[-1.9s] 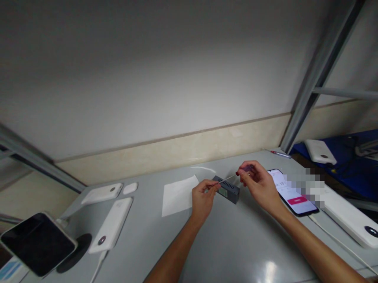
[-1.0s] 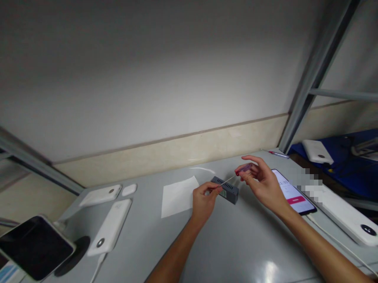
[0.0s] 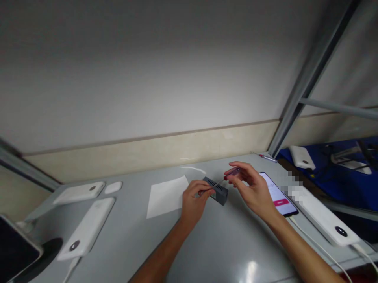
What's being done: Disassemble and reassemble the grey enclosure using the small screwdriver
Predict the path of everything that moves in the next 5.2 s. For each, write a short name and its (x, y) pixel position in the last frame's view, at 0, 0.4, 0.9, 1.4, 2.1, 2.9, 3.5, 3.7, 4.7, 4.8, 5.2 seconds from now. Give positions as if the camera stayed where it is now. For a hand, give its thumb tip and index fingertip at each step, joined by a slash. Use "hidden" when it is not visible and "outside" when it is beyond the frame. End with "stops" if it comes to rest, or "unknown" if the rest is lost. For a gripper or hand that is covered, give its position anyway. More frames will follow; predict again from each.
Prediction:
small screwdriver with purple and red handle: (226, 177) (223, 178) (230, 172) (236, 177) (235, 177) (235, 178) (234, 179) (235, 178) (232, 180) (232, 180) (236, 178)
grey vented enclosure: (217, 191) (217, 191) (214, 191) (216, 195) (218, 198) stops
left hand: (214, 189)/(213, 191) (214, 189)/(212, 191) (215, 192)/(208, 175) (219, 197)/(219, 187) (223, 200)/(221, 190) (224, 202)/(226, 193) (224, 202)/(227, 195) stops
right hand: (228, 177)/(227, 166) (228, 176)/(222, 166) (235, 172)/(231, 162) (238, 172)/(232, 161) (237, 173)/(232, 162) (236, 174)/(231, 161) (236, 175)/(229, 162) (236, 175)/(230, 162) (232, 177)/(228, 166) stops

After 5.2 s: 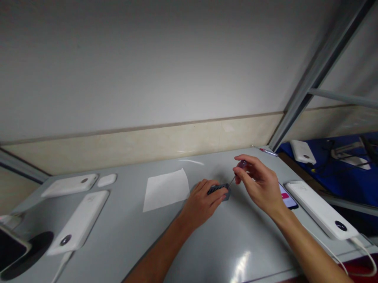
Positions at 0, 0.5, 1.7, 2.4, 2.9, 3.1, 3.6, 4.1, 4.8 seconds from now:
small screwdriver with purple and red handle: (237, 172) (241, 171) (236, 169) (235, 167) (232, 170) (232, 170) (232, 172) (237, 177) (240, 180)
right hand: (234, 169)/(234, 161) (240, 165)/(240, 155) (233, 161)/(237, 160) (230, 168)/(234, 163) (227, 173)/(230, 169) (227, 174)/(231, 172) (224, 176)/(231, 176) (233, 182)/(234, 182) (238, 186)/(239, 185)

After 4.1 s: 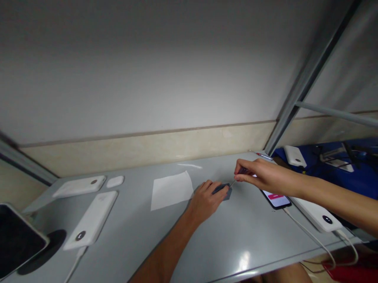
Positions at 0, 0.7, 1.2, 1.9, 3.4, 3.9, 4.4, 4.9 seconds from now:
small screwdriver with purple and red handle: (238, 175) (241, 177) (244, 168) (231, 191) (228, 186) stops
right hand: (235, 179)/(236, 180) (240, 182)/(240, 181) (242, 168)/(239, 171) (229, 194)/(226, 195) (228, 190)/(228, 193) (231, 192)/(233, 196) stops

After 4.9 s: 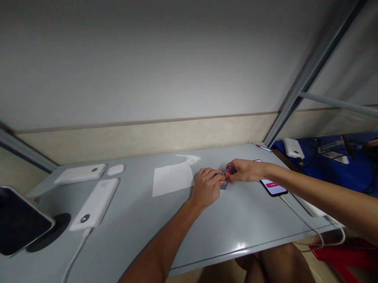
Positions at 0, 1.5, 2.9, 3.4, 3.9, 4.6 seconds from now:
small screwdriver with purple and red handle: (229, 172) (244, 164) (230, 168) (236, 166) (232, 169) (232, 169)
right hand: (231, 181)/(232, 183) (246, 155)/(243, 162) (227, 169)/(234, 169) (235, 168)/(238, 168) (226, 167)/(242, 169) (227, 167)/(238, 170)

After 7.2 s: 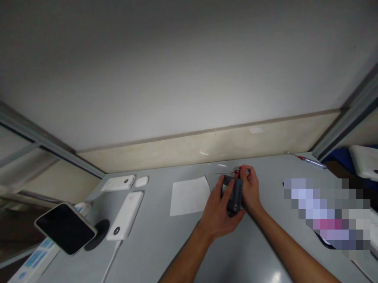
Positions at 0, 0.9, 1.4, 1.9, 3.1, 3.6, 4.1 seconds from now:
small screwdriver with purple and red handle: (237, 171) (238, 170) (245, 176) (243, 172) (250, 183) (250, 183) (254, 180)
grey vented enclosure: (233, 195) (229, 199) (228, 197) (227, 198) (232, 205) (235, 210) (235, 210)
left hand: (241, 213)/(232, 181) (243, 221)/(224, 181) (245, 218)/(222, 176) (243, 216)/(225, 180) (243, 223)/(235, 185) (238, 225)/(240, 188) (237, 224)/(241, 188)
right hand: (241, 167)/(239, 170) (236, 171)/(240, 169) (246, 171)/(242, 173) (244, 169)/(244, 165) (253, 180)/(258, 170) (253, 178)/(257, 168) (256, 175)/(260, 165)

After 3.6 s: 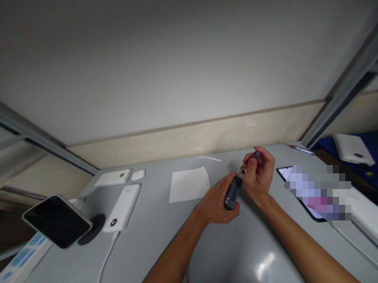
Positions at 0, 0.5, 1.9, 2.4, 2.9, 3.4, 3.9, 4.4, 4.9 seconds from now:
grey vented enclosure: (233, 193) (233, 192) (234, 192) (234, 191) (233, 192) (234, 191) (230, 185) (230, 186) (232, 187)
left hand: (236, 207)/(237, 172) (235, 206)/(239, 172) (236, 205)/(238, 174) (236, 204)/(239, 175) (235, 203)/(239, 183) (235, 201)/(239, 177) (235, 192)/(234, 175) (233, 189)/(233, 174) (239, 192)/(237, 181)
right hand: (250, 159)/(254, 149) (253, 156)/(256, 147) (249, 162)/(251, 153) (247, 155)/(242, 154) (253, 147)/(245, 150) (253, 148)/(243, 151) (253, 149)/(244, 148) (250, 151)/(241, 148) (251, 152)/(244, 154)

